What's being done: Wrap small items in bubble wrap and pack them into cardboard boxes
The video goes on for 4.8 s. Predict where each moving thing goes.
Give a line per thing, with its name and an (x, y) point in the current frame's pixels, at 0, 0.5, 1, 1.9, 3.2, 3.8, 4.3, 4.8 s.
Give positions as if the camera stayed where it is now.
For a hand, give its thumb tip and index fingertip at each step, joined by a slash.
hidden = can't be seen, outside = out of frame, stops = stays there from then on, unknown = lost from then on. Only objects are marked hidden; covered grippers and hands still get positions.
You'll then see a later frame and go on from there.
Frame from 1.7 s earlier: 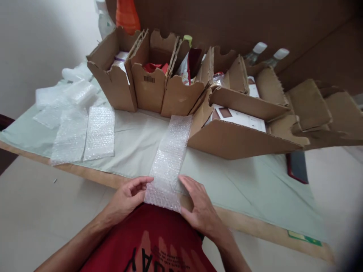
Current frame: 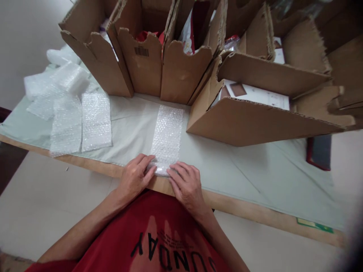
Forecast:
clear bubble wrap strip: (167, 141) (170, 139) (166, 148) (173, 147) hidden outside (250, 80) (235, 80)
left hand: (153, 166)/(155, 158) (156, 154)/(159, 148) (155, 160)/(159, 154) (153, 152)/(152, 146) (280, 92)/(257, 92) (261, 75)/(258, 62) (225, 113)/(235, 90) (218, 123)/(232, 90)
right hand: (172, 177)/(167, 173) (174, 168)/(172, 159) (175, 170)/(174, 158) (179, 159)/(177, 150) unknown

